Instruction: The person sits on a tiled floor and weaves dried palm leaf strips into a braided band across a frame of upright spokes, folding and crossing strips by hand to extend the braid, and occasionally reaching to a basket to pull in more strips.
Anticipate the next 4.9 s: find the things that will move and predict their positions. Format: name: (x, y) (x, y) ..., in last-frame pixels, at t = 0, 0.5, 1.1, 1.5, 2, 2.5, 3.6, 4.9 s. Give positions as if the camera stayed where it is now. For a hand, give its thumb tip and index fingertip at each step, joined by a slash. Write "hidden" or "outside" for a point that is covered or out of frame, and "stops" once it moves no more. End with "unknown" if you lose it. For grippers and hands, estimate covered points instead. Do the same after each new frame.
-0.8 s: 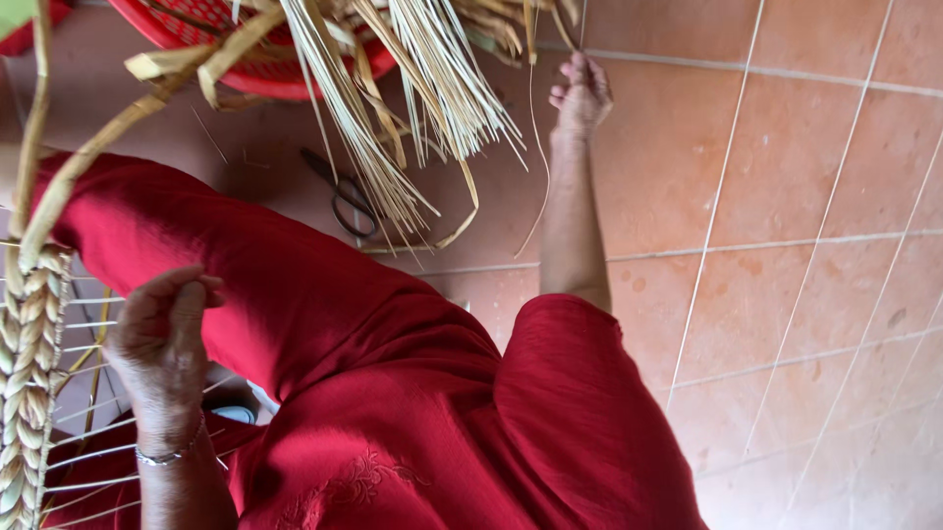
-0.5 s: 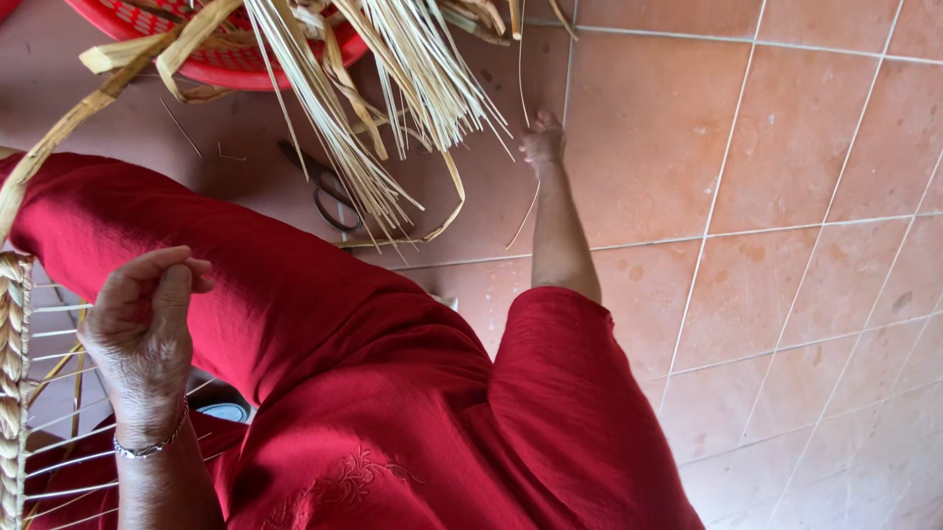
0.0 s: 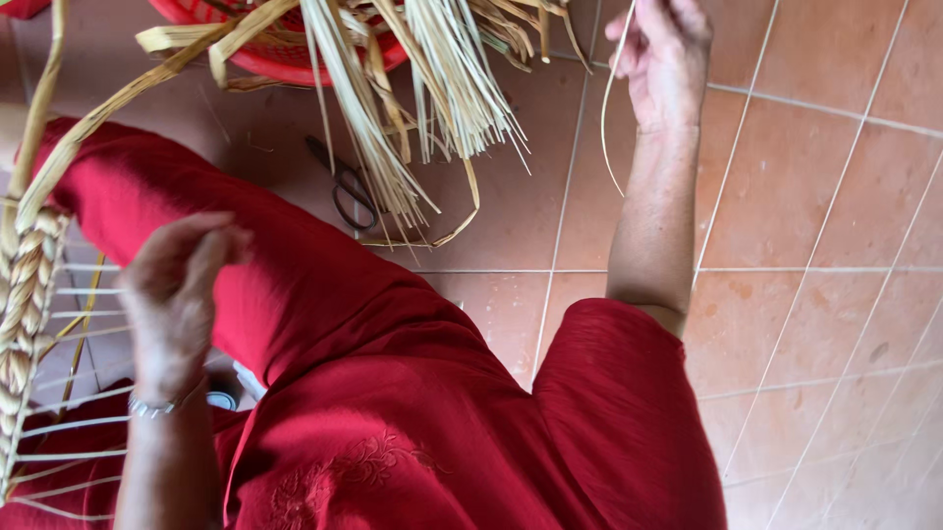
thin pale reed strip: (619, 52) (141, 70) (100, 75) (231, 81) (70, 140) (118, 195) (90, 183) (90, 183)
long tan dried leaf strip: (133, 91) (133, 91) (133, 91) (133, 91) outside (91, 11) (97, 400) outside
tan dried leaf strip with greenish end: (50, 74) (50, 74) (50, 74) (50, 74) (50, 74) (50, 74) outside outside
left hand: (217, 234)/(224, 216) (215, 216)/(240, 192) (200, 206)/(197, 186) (115, 113)/(95, 84) outside (39, 85)/(34, 76) (63, 180)/(34, 160) outside/(12, 178)
right hand: outside outside (174, 81)/(169, 80) (269, 36)/(256, 27) (113, 126)/(105, 124) (76, 142)/(79, 143) (45, 102)/(66, 89) (4, 95)/outside

